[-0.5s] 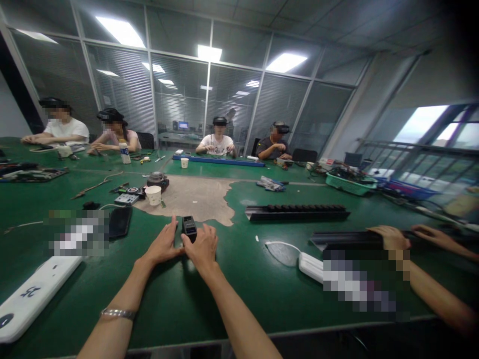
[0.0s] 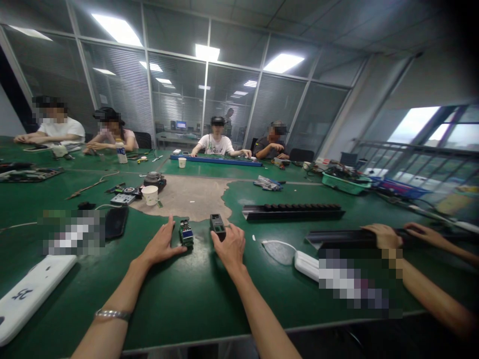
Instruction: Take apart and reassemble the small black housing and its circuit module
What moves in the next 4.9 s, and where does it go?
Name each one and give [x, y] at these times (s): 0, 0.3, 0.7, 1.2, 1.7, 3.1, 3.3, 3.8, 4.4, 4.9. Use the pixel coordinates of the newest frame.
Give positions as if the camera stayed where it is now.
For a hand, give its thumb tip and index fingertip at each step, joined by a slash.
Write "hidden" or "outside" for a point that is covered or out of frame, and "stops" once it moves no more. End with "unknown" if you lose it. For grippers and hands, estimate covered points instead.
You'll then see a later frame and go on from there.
small black housing: [218, 226] [216, 229] [216, 229] [195, 224] [185, 228] [216, 228] [216, 229] [216, 229] [191, 223] [186, 226]
left hand: [184, 247]/[173, 216] [184, 247]/[174, 216] [184, 247]/[174, 216] [184, 247]/[173, 216] [182, 247]/[172, 215] [184, 247]/[182, 227] [185, 247]/[182, 227] [185, 248]/[181, 227] [185, 248]/[182, 228] [182, 248]/[179, 222]
right hand: [215, 232]/[222, 230] [214, 237]/[222, 236] [212, 238]/[223, 235] [192, 230]/[200, 229] [181, 234]/[192, 232] [214, 234]/[220, 235] [214, 237]/[221, 236] [212, 237]/[221, 235] [188, 228]/[197, 228] [181, 234]/[192, 231]

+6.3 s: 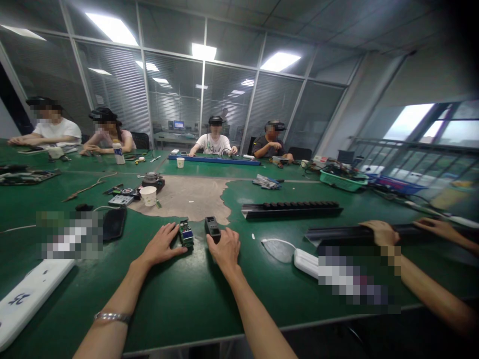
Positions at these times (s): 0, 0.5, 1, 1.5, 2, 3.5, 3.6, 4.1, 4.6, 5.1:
small black housing: [213, 228] [213, 229] [194, 222] [186, 227] [184, 230] [213, 228] [208, 225] [188, 224] [185, 229] [185, 230]
right hand: [211, 236]/[218, 235] [210, 237]/[218, 236] [190, 227]/[199, 228] [182, 234]/[193, 232] [180, 239]/[193, 235] [212, 235]/[217, 231] [209, 233]/[212, 228] [188, 228]/[193, 226] [183, 236]/[189, 232] [182, 239]/[189, 236]

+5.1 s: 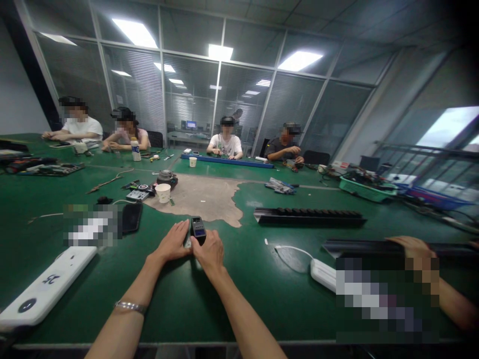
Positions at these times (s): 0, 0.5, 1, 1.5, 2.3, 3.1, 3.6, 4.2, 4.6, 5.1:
small black housing: [198, 229] [222, 224] [226, 230] [222, 224] [199, 224] [198, 229] [223, 221] [226, 230] [226, 229] [221, 227]
right hand: [195, 237]/[202, 236] [219, 230]/[223, 229] [223, 238]/[229, 236] [220, 230]/[224, 232] [196, 229]/[205, 229] [194, 238]/[202, 236] [220, 227]/[224, 228] [223, 238]/[229, 237] [221, 238]/[230, 236] [219, 231]/[223, 236]

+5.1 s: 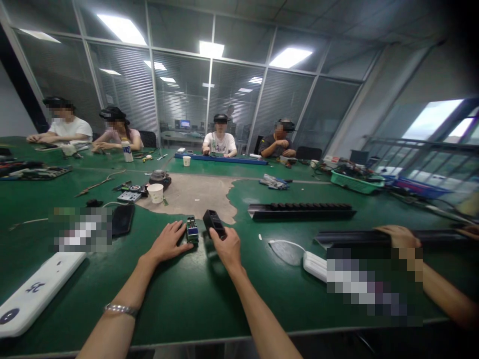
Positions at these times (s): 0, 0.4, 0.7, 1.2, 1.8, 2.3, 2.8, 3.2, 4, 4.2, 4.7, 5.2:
small black housing: [214, 223] [194, 221] [191, 222] [191, 226] [192, 225] [227, 220] [220, 225] [220, 226] [192, 223] [191, 226] [191, 227] [217, 224]
right hand: [212, 228]/[216, 233] [191, 224]/[199, 227] [188, 228]/[198, 228] [188, 236]/[199, 235] [189, 230]/[196, 231] [225, 225]/[228, 228] [218, 233]/[225, 234] [217, 235]/[226, 232] [189, 228]/[198, 229] [187, 234]/[197, 232] [186, 234]/[196, 233] [213, 229]/[220, 232]

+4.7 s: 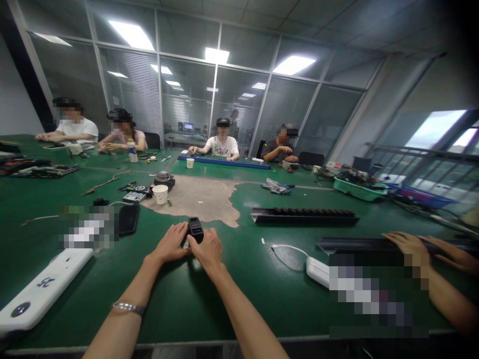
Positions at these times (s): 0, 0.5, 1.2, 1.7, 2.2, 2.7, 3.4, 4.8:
small black housing: [195, 229] [221, 228] [221, 230] [201, 223] [195, 229] [195, 227] [223, 230] [198, 224]
right hand: [191, 236]/[200, 236] [218, 232]/[224, 235] [218, 238]/[227, 238] [200, 226]/[206, 232] [192, 238]/[203, 238] [193, 233]/[200, 235] [221, 237]/[227, 240] [194, 230]/[202, 232]

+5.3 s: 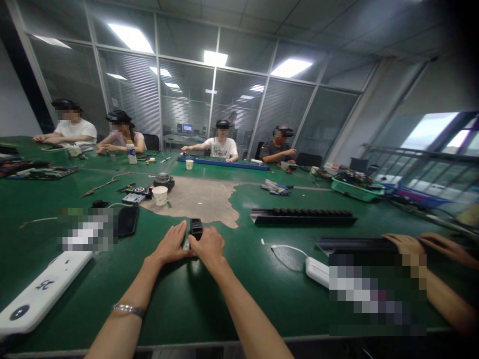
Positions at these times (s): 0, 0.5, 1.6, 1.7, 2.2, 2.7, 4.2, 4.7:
small black housing: [196, 229] [197, 230] [223, 231] [223, 231] [211, 224] [197, 227] [222, 230] [222, 230]
left hand: [194, 252]/[190, 224] [189, 246]/[191, 226] [196, 247]/[193, 225] [196, 246]/[193, 224] [198, 249]/[188, 219] [195, 251]/[185, 215] [197, 247]/[192, 224] [197, 246]/[193, 225]
right hand: [193, 236]/[202, 236] [192, 237]/[201, 237] [217, 240]/[229, 237] [218, 239]/[227, 239] [211, 229]/[215, 233] [194, 234]/[202, 235] [219, 240]/[226, 239] [220, 238]/[225, 239]

